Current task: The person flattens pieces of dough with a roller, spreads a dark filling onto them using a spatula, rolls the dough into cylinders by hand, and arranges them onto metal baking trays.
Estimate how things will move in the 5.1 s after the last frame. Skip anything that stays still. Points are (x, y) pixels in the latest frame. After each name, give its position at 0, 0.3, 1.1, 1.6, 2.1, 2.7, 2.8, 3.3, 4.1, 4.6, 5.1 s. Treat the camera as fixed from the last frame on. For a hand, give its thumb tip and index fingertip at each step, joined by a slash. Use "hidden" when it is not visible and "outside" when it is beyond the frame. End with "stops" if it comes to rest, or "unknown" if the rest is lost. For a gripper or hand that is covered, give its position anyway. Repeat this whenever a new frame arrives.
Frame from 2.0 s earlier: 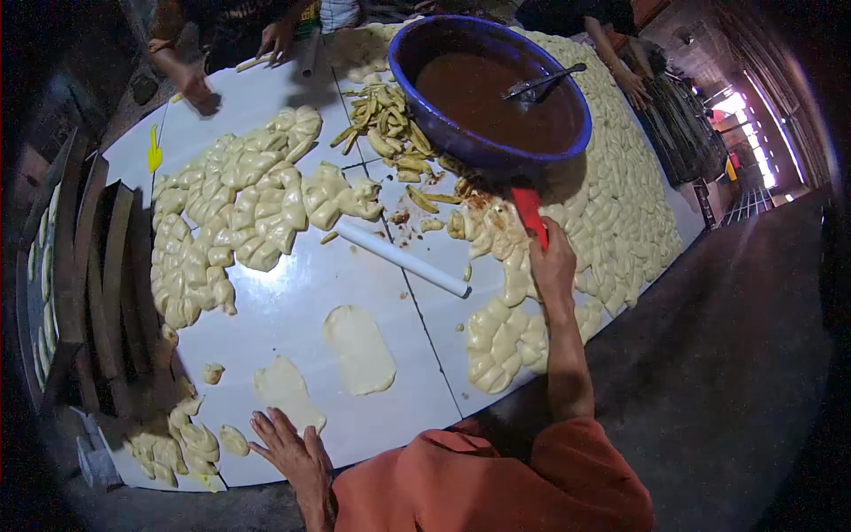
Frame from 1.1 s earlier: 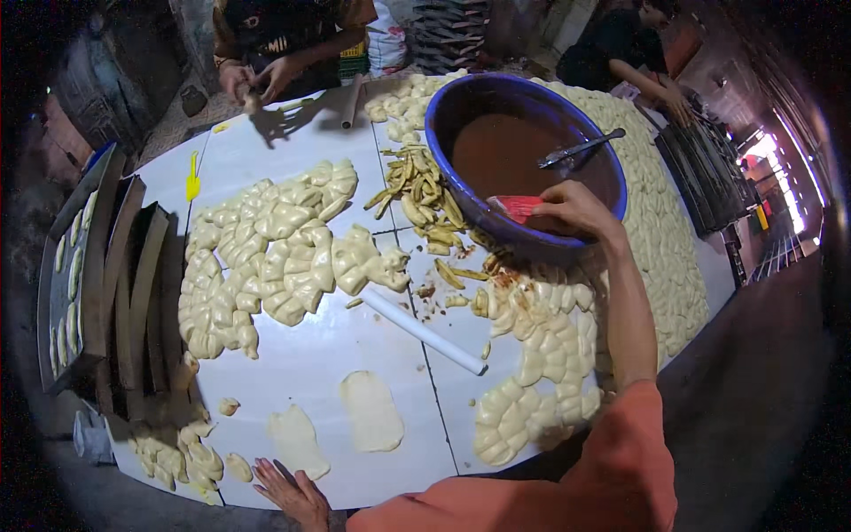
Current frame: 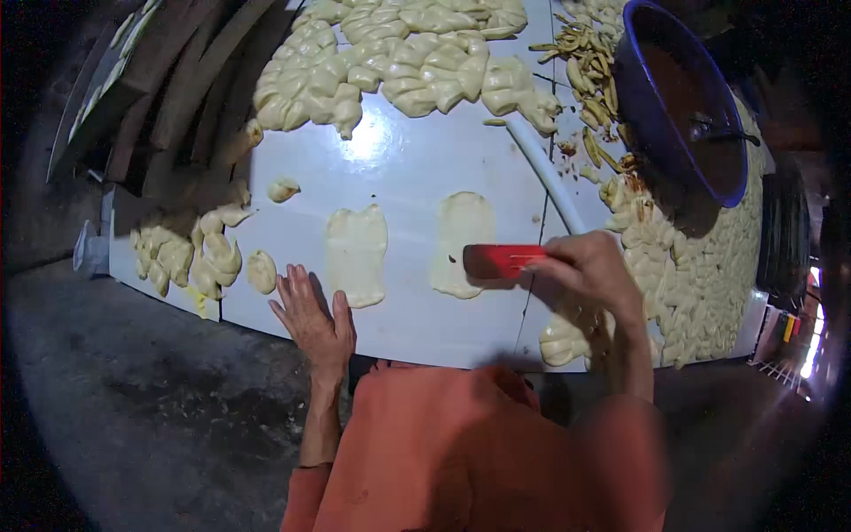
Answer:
red plastic spatula: (529, 261) (520, 248) (528, 260) (704, 140) (674, 142) (683, 147) (659, 163) (397, 255) (420, 259) (719, 180) (706, 205)
left hand: (338, 294)/(297, 266) (341, 294)/(301, 266) (333, 292)/(295, 266) (319, 295)/(288, 272) (314, 299)/(285, 277) (326, 300)/(289, 275) (334, 295)/(297, 269) (351, 293)/(313, 266) (354, 295)/(322, 265) (339, 292)/(312, 265) (335, 295)/(304, 266)
right hand: (536, 265)/(546, 261) (529, 259)/(545, 258) (530, 270)/(539, 265) (711, 145)/(698, 156) (675, 143)/(680, 163) (684, 142)/(688, 166) (662, 162)/(666, 184) (409, 263)/(418, 252) (426, 274)/(436, 262) (716, 201)/(722, 195) (705, 218)/(708, 224)

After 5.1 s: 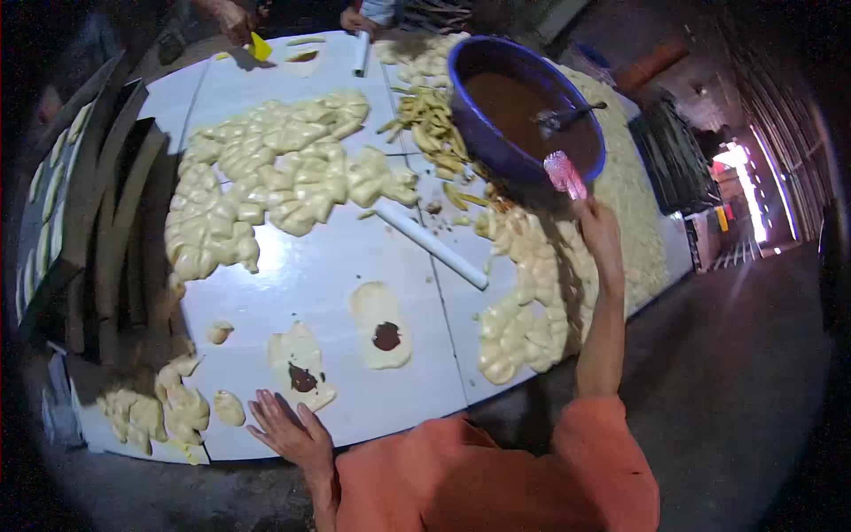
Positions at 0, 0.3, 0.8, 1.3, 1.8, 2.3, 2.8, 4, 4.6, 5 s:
red plastic spatula: (573, 186) (513, 219) (517, 224) stops
flattened dough piece: (380, 325) (380, 325) (380, 325) (380, 325) (380, 325) (380, 317) (378, 319) (379, 317) (374, 310) (373, 297)
yellow banana strip: (455, 198) (455, 198) (457, 199) (414, 308) (387, 342) (386, 332) hidden hidden hidden hidden
left hand: (296, 407)/(260, 392) (295, 409)/(260, 394) (297, 411)/(264, 397) (304, 409)/(274, 395) (379, 377)/(378, 365) (370, 349)/(363, 343) (375, 346)/(371, 331) (372, 342)/(367, 328) (361, 331)/(360, 318) (354, 311)/(352, 299)
right hand: (575, 199)/(581, 201) (526, 221)/(538, 209) (477, 208)/(482, 206) (438, 302)/(432, 298) (414, 354)/(409, 337) (418, 333)/(420, 327) (398, 342)/(390, 324) (398, 331)/(399, 318) (401, 320)/(401, 309) (399, 298)/(393, 278)

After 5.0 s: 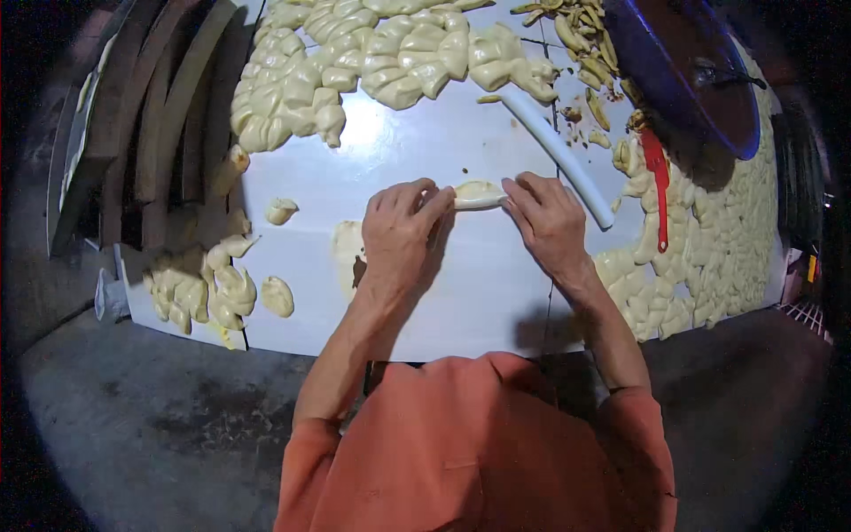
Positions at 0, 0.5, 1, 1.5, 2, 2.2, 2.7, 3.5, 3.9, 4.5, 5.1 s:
flattened dough piece: (477, 199) (475, 190) (489, 205) (494, 239) stops
flattened dough piece: (348, 255) (348, 255) (348, 255) (348, 255) (348, 255) (348, 255) (348, 255) (348, 255) (359, 272) stops
yellow banana strip: (597, 110) (597, 110) (597, 110) (597, 110) (589, 90) (590, 85) (569, 118) (376, 288) (383, 288) hidden hidden
left hand: (449, 211)/(451, 196) (454, 202)/(458, 180) (455, 215)/(465, 201) (412, 280)/(404, 245) (360, 305)/(345, 282) (355, 313)/(341, 292) (350, 321)/(336, 303) (378, 317)/(374, 307) (377, 313)/(373, 305) (370, 293)/(366, 272) (367, 296)/(365, 276)
right hand: (506, 208)/(506, 183) (490, 207)/(487, 175) (502, 217)/(500, 200) (594, 76)/(595, 69) (583, 102)/(596, 87) (580, 99)/(588, 88) (570, 123)/(567, 105) (391, 293)/(383, 281) (408, 306)/(407, 297) (396, 291)/(389, 266) (400, 283)/(395, 266)

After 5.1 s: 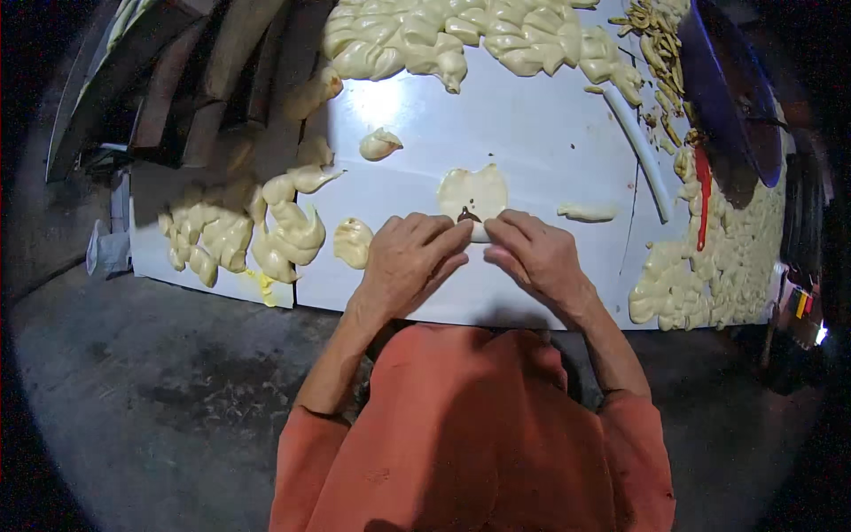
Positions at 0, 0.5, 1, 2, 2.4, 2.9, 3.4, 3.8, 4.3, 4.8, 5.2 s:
flattened dough piece: (586, 213) (586, 213) (586, 213) (586, 213) (586, 213) (586, 213) (590, 213) (594, 213) (596, 216) (335, 95) hidden
flattened dough piece: (475, 217) (472, 213) (472, 211) (472, 195) (473, 183) (472, 162) (505, 159) (592, 197) (593, 204) (333, 70) hidden
left hand: (460, 254)/(464, 231) (455, 229)/(453, 211) (450, 222)/(451, 211) (443, 215)/(452, 195) (448, 203)/(451, 182) (442, 175)/(448, 150) (468, 176)/(468, 160) (570, 213)/(567, 196) (558, 214)/(560, 200) (303, 163)/(285, 114) unknown
right hand: (494, 244)/(492, 226) (492, 225)/(493, 218) (488, 232)/(479, 210) (496, 214)/(493, 187) (506, 199)/(497, 175) (502, 174)/(496, 142) (537, 163)/(528, 149) (606, 206)/(602, 187) (608, 219)/(604, 199) (432, 76)/(391, 29) unknown

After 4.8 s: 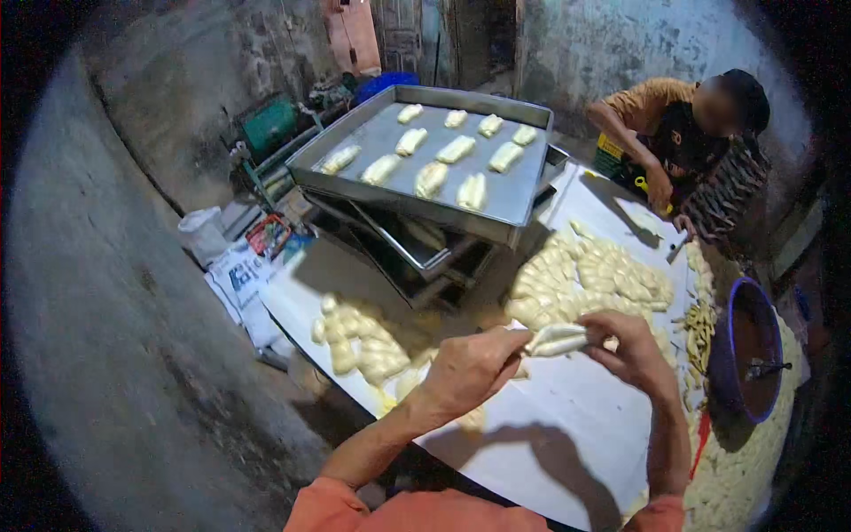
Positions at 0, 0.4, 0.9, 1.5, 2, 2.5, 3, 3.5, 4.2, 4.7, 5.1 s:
flattened dough piece: (558, 346) (384, 135) (393, 135) (392, 139) (392, 136) stops
flattened dough piece: (556, 332) (370, 126) (382, 130) (382, 133) (381, 130) stops
left hand: (516, 362)/(524, 336) (371, 156)/(370, 144) (386, 144)/(373, 137) (382, 143)/(376, 140) (385, 151)/(379, 143) (394, 152)/(392, 138) (429, 153)/(420, 142) (423, 158)/(417, 138) (450, 195)/(428, 177) (432, 198)/(440, 163) (384, 175)/(374, 143)
right hand: (580, 351)/(577, 323) (420, 135)/(411, 121) (405, 124)/(411, 124) (399, 125)/(407, 124) (401, 124)/(403, 124) (491, 154)/(498, 146) (454, 171)/(461, 158) (453, 165)/(451, 151) (480, 204)/(502, 187) (482, 194)/(503, 187) (408, 414)/(403, 392)

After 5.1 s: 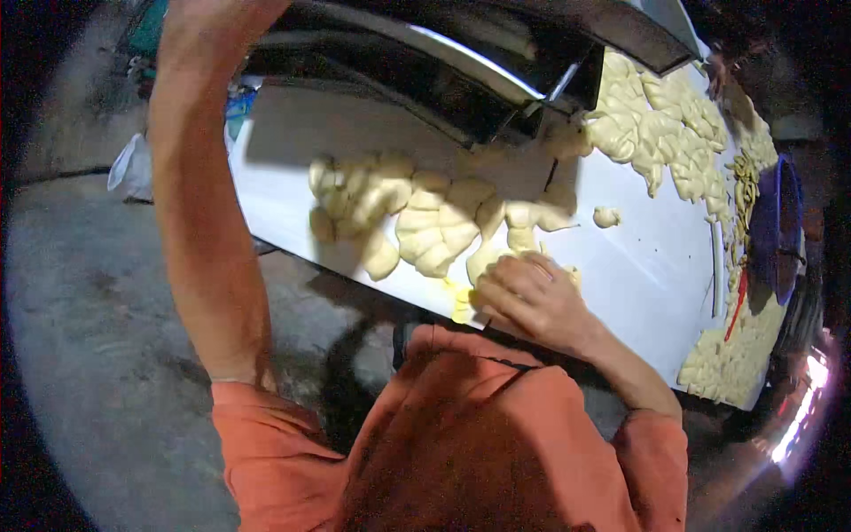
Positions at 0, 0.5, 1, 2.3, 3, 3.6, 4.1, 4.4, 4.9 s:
small dough lump: (553, 217) (553, 217) (553, 217) (553, 217) (565, 213) (574, 211) (654, 288) (636, 302) (628, 291)
left hand: outside (279, 231)/(253, 196) (513, 177)/(500, 136) outside (546, 221)/(526, 178) (558, 226)/(544, 215) (571, 244)/(562, 204) (608, 315)/(618, 282) (612, 329)/(625, 285)
right hand: (498, 306)/(491, 283) (596, 325)/(614, 302) (640, 307)/(665, 284) (653, 305)/(673, 288) (562, 206)/(566, 181) (563, 224)/(562, 207) (643, 295)/(643, 288) (629, 304)/(635, 292) (608, 338)/(630, 295)

